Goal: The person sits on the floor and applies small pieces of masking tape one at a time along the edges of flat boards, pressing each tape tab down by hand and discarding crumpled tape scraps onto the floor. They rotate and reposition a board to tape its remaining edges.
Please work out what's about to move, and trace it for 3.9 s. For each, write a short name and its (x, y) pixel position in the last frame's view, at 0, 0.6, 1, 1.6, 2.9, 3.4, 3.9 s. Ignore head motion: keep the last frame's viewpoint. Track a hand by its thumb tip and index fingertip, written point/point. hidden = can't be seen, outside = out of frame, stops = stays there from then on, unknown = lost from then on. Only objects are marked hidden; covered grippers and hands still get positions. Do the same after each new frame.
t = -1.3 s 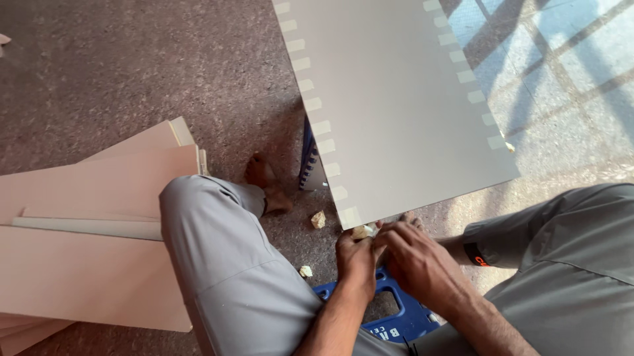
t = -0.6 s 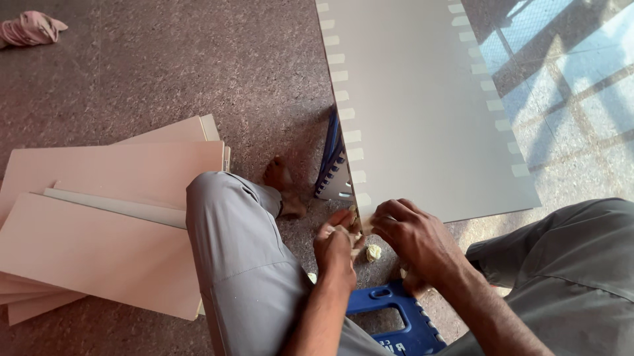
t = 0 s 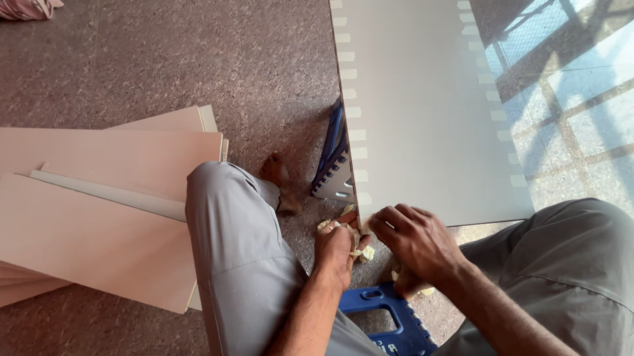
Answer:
crumpled wad of masking tape: (337, 229) (329, 220) (345, 232) (333, 227) (350, 240) (362, 258) (363, 256)
left hand: (351, 234)/(361, 213) (341, 234)/(347, 215) (363, 235)/(355, 216) (343, 228)/(350, 221) (345, 230)/(348, 230) (356, 239)/(367, 228) (355, 239)/(365, 230)
right hand: (399, 267)/(371, 221) (379, 236)/(374, 219) (379, 251)/(366, 217) (365, 236)/(360, 216) (367, 237)/(376, 200) stops

